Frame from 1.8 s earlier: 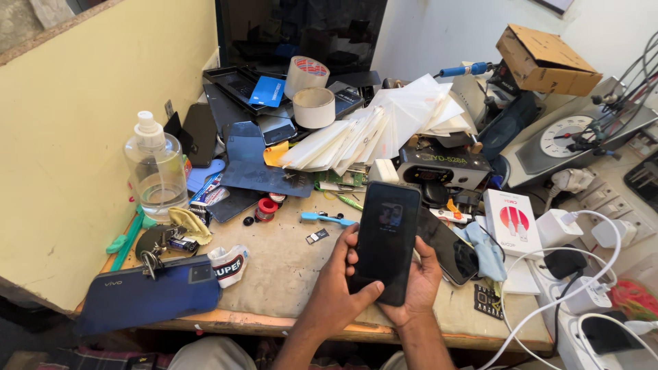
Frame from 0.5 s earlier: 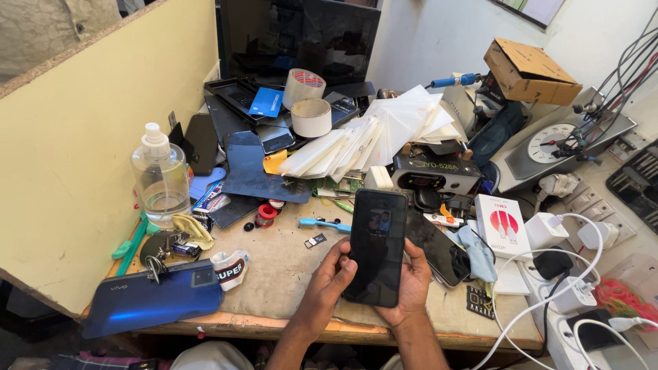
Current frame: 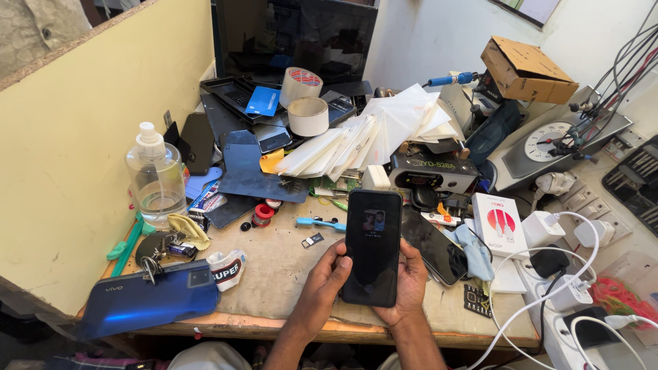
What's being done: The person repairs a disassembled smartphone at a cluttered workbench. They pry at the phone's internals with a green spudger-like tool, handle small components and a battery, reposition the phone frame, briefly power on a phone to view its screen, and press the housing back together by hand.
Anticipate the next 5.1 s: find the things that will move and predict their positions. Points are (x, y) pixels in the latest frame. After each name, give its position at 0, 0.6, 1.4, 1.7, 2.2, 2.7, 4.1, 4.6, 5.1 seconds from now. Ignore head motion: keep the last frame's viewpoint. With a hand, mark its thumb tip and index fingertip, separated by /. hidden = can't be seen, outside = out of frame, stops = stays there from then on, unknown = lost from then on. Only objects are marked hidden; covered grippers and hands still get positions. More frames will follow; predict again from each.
black smartphone with back cover removed: (372, 248) (366, 248) (340, 282) (338, 281) (337, 284) (338, 292) (348, 301) (348, 300) (345, 295)
left hand: (347, 259)/(355, 243) (341, 256)/(326, 216) (314, 312)/(326, 296) (314, 314)/(327, 295) (314, 317)/(327, 299) (322, 320)/(324, 308) (301, 323)/(322, 312) (303, 323)/(325, 313) (305, 321)/(328, 305)
right hand: (404, 241)/(371, 235) (394, 242)/(358, 231) (351, 316)/(337, 265) (348, 319)/(338, 264) (346, 323)/(339, 268) (344, 327)/(338, 272) (353, 312)/(343, 283) (355, 311)/(345, 282) (355, 306)/(343, 273)

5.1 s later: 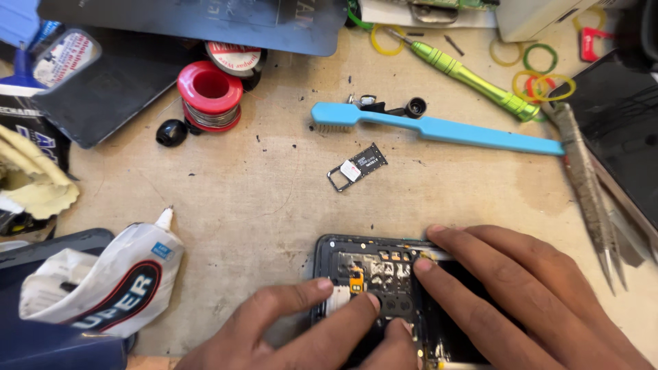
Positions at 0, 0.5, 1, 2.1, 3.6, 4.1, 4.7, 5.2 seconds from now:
black smartphone with back cover removed: (432, 303) (483, 237) (473, 203) (476, 204) (478, 199) (477, 197) (478, 207) (480, 208)
left hand: (343, 343)/(393, 324) (429, 263)/(442, 219) (429, 208)/(440, 166) (428, 213)/(446, 166) (430, 208)/(442, 162) (431, 207)/(442, 163) (432, 221)/(438, 173) (430, 223)/(450, 176)
right hand: (458, 335)/(429, 253) (473, 205)/(443, 188) (477, 160)/(449, 153) (481, 159)/(448, 148) (483, 156)/(457, 144) (472, 154)/(459, 142) (490, 169)/(450, 143) (487, 164)/(445, 145)

